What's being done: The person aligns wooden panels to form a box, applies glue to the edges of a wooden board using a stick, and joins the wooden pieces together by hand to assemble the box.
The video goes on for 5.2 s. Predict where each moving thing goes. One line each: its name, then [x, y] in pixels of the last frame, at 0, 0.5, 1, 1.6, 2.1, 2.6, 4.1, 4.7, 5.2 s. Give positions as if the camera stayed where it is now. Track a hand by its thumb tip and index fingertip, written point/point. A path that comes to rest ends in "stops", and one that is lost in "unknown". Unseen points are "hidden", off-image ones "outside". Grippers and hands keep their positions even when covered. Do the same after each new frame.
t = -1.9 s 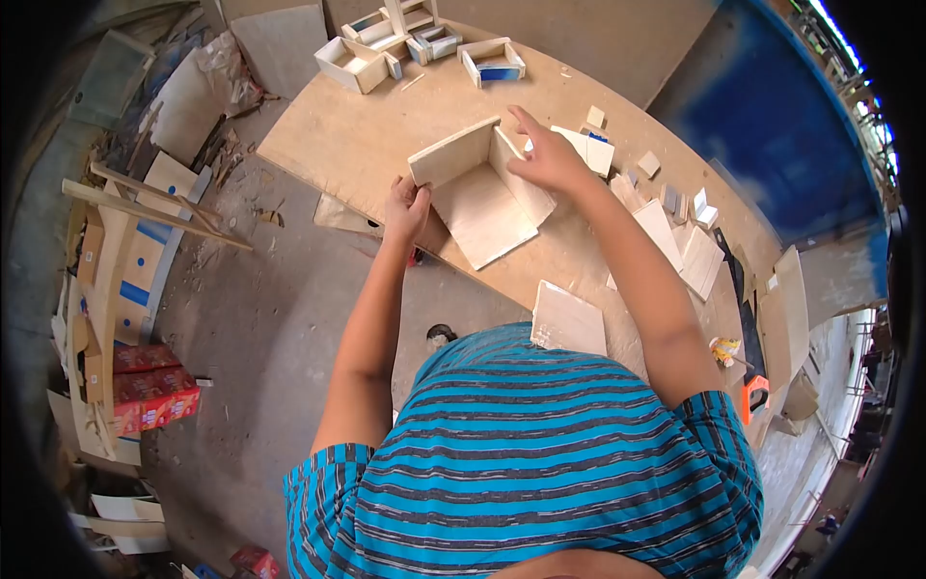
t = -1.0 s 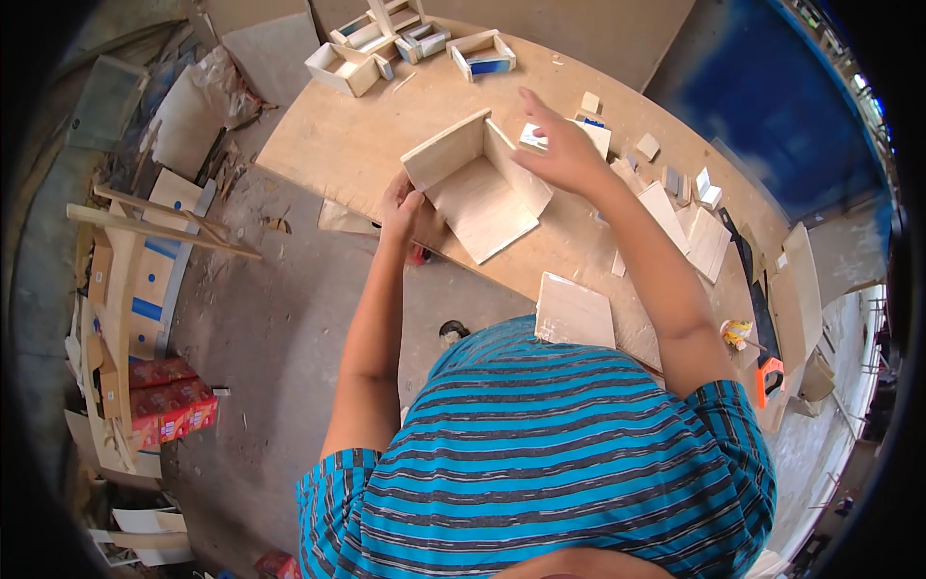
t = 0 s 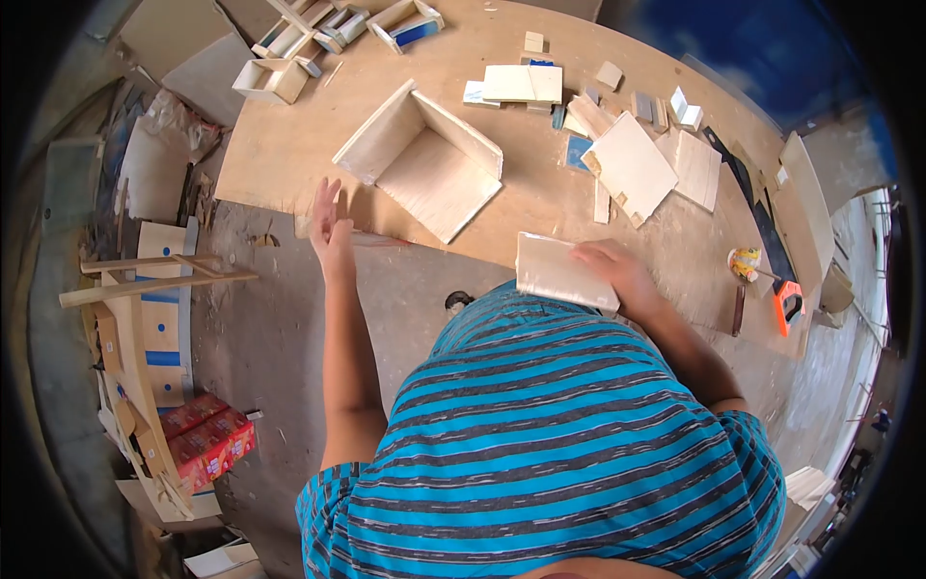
square plywood panel: [564, 272] [574, 207] [430, 214] [351, 240] [373, 225] [375, 215] [378, 199] stops
left hand: [346, 223]/[327, 181] [341, 243]/[315, 198] [341, 245]/[314, 203] [393, 318]/[404, 276] [361, 280]/[365, 254] [329, 199]/[326, 166] [350, 182]/[355, 156] stops
right hand: [590, 279]/[577, 253] [587, 244]/[591, 207] [476, 227]/[475, 208] [443, 226]/[403, 219] [437, 237]/[439, 218] [412, 221]/[418, 201] [400, 200]/[409, 186] stops

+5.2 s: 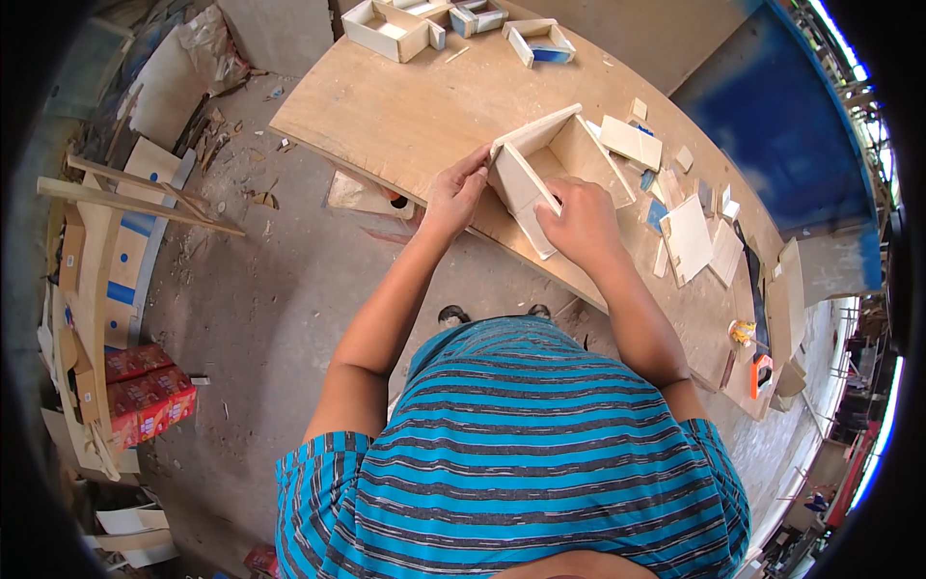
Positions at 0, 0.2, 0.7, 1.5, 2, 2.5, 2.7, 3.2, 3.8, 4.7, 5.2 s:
square plywood panel: [525, 197] [525, 197] [523, 197] [525, 197] [525, 196] [521, 189] [521, 189] [527, 184] [543, 202] [549, 196] [549, 196]
left hand: [482, 169]/[489, 147] [481, 170]/[488, 148] [482, 171]/[488, 147] [487, 158]/[492, 145] [491, 154]/[494, 140] [492, 153]/[494, 141] [490, 154]/[493, 143] [495, 166]/[492, 138] [506, 161]/[493, 125] [508, 224]/[494, 149] [622, 326]/[627, 309]
right hand: [545, 210]/[548, 196] [547, 206]/[550, 199] [544, 208]/[547, 194] [543, 208]/[548, 200] [542, 208]/[546, 203] [540, 209]/[545, 206] [540, 210]/[543, 205] [543, 213]/[550, 206] [570, 189]/[583, 178] [705, 253]/[719, 234] [714, 250]/[709, 239]

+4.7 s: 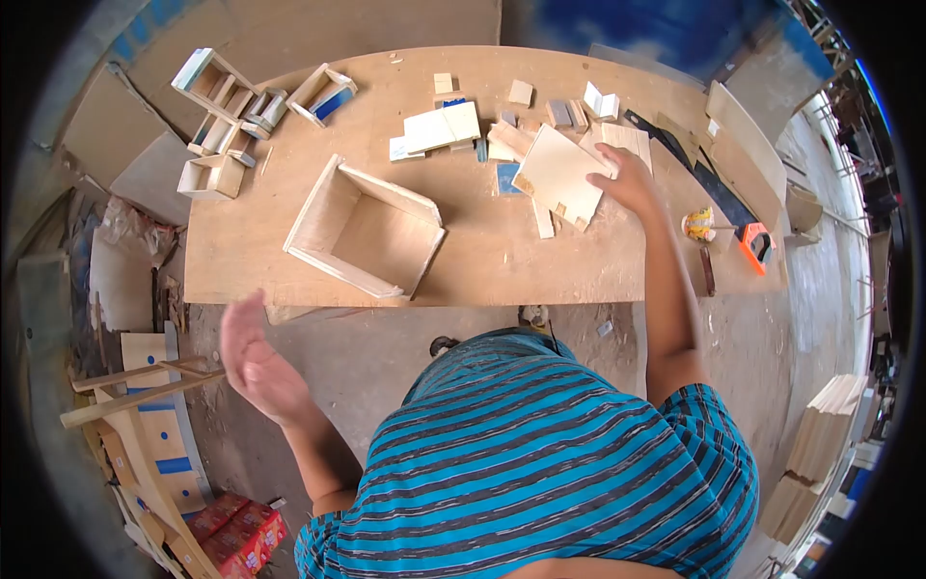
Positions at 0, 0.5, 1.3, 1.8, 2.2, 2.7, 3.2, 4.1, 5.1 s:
square plywood panel: [563, 177] [549, 189] [412, 274] [411, 272] [409, 272] [409, 271] [411, 266] [447, 278] [457, 280]
left hand: [251, 361]/[233, 301] [497, 332]/[496, 311] [375, 365]/[359, 349] [367, 341]/[345, 317] [369, 323]/[353, 294] [376, 314]/[366, 283] [384, 311]/[369, 284] [416, 358]/[386, 332] [494, 330]/[491, 303]
right hand: [591, 178]/[599, 145] [577, 180]/[569, 169] [436, 247]/[420, 247] [430, 242]/[413, 241] [426, 243]/[410, 242] [426, 245]/[409, 244] [431, 239]/[403, 229] [497, 265]/[487, 263] [505, 275]/[497, 270]

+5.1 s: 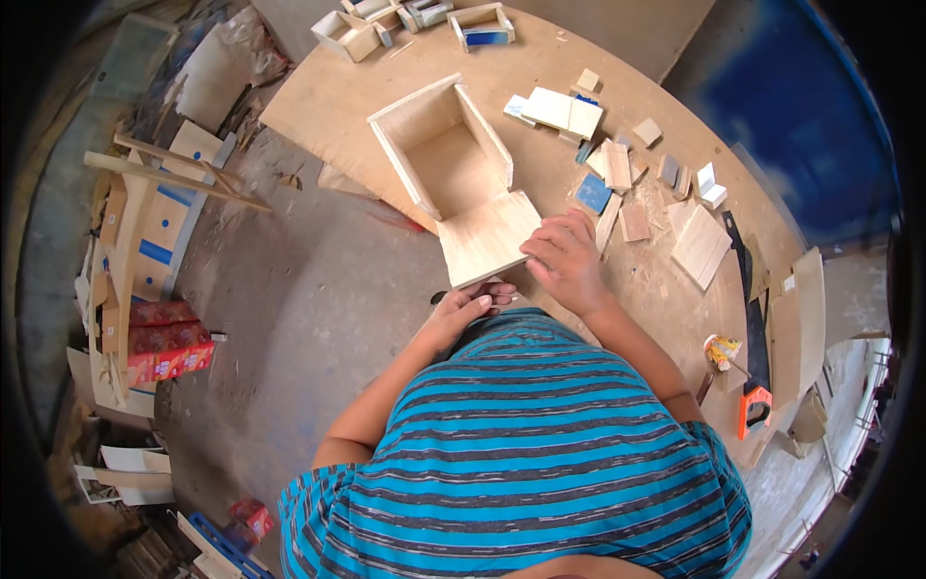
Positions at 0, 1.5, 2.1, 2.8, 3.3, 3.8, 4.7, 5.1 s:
square plywood panel: [491, 239] [660, 263] [683, 277] [671, 262] stops
small yellow glue container: [721, 352] [721, 352] [721, 352] [721, 352] [717, 362] [716, 362] [712, 327] [705, 351]
left hand: [491, 298]/[506, 278] [643, 274]/[647, 258] [673, 284]/[671, 271] [642, 283]/[634, 240] [710, 375]/[743, 351] [714, 369]/[737, 355] [712, 349]/[726, 320] [703, 372]/[722, 339]
right hand: [532, 262]/[529, 251] [756, 411]/[778, 398] [736, 376]/[748, 364] [745, 363]/[742, 359] [735, 372]/[736, 367] [752, 376]/[750, 374] [758, 367]/[749, 367] [760, 364]/[754, 364]

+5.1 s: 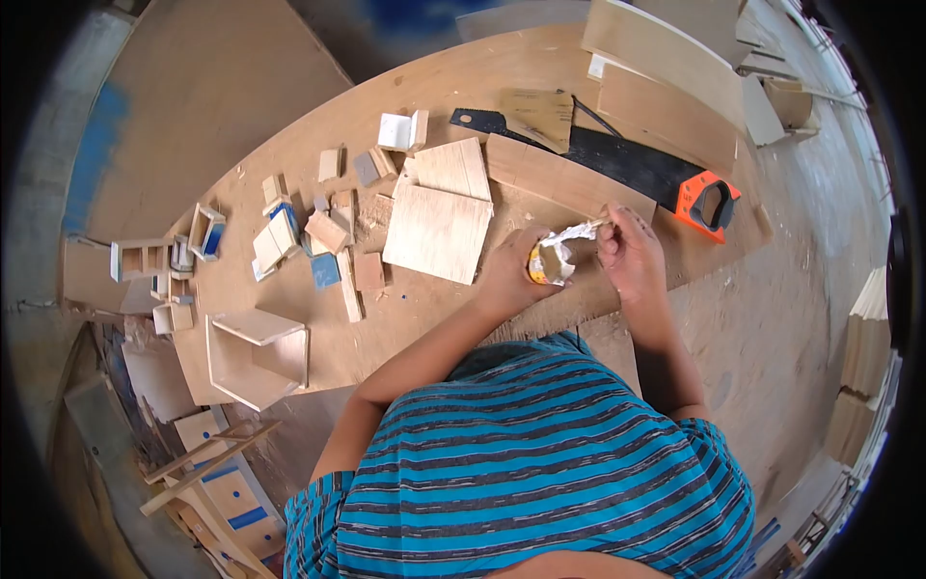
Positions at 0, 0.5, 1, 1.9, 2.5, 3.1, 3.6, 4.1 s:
square plywood panel: [437, 232] [437, 232] [437, 232] [436, 230] [420, 256] [378, 318] [377, 322] [351, 324]
small yellow glue container: [547, 261] [531, 250] [542, 263] [551, 296] stops
thin wooden glue stick: [587, 227] [589, 257] [587, 254] [432, 175] [402, 179] [316, 258] [305, 262] [307, 267]
left hand: [565, 281]/[548, 233] [552, 270]/[533, 234] [559, 292]/[556, 259] [398, 286]/[401, 270] [382, 283]/[387, 264] [325, 325]/[333, 311] [326, 328]/[333, 314] [295, 339]/[300, 323]
right hand: [616, 204]/[608, 213] [614, 236]/[606, 249] [612, 225]/[606, 234] [466, 148]/[456, 154] [450, 149]/[436, 154] [341, 206]/[330, 215] [319, 210]/[312, 219] [330, 227]/[325, 226]

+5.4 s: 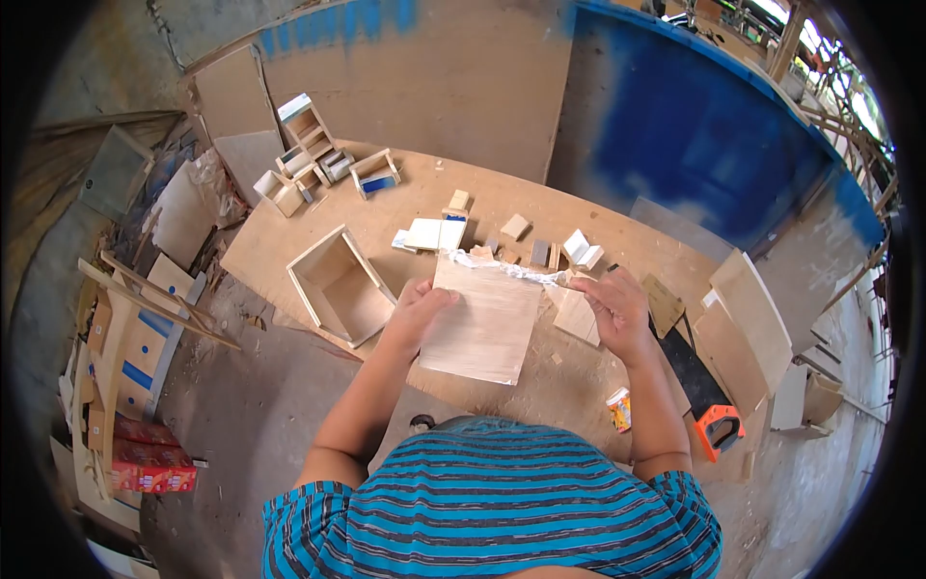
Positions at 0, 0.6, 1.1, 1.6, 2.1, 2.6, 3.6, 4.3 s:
square plywood panel: [482, 318] [468, 258] [481, 273] [483, 277] [480, 277] [494, 285] stops
thin wooden glue stick: [547, 279] [534, 301] [518, 308] [540, 314] [555, 304] [550, 286] [561, 279] [577, 288]
left hand: [451, 295]/[466, 285] [432, 263]/[442, 258] [448, 277]/[464, 278] [448, 284]/[463, 281] [448, 283]/[460, 279] [455, 289]/[468, 285] [467, 289]/[476, 285] [462, 281]/[474, 278]
right hand: [586, 296]/[576, 282] [567, 314]/[559, 300] [542, 329]/[542, 317] [568, 334]/[565, 326] [587, 317]/[582, 308] [580, 308]/[580, 299] [584, 312]/[586, 302] [605, 326]/[604, 314]

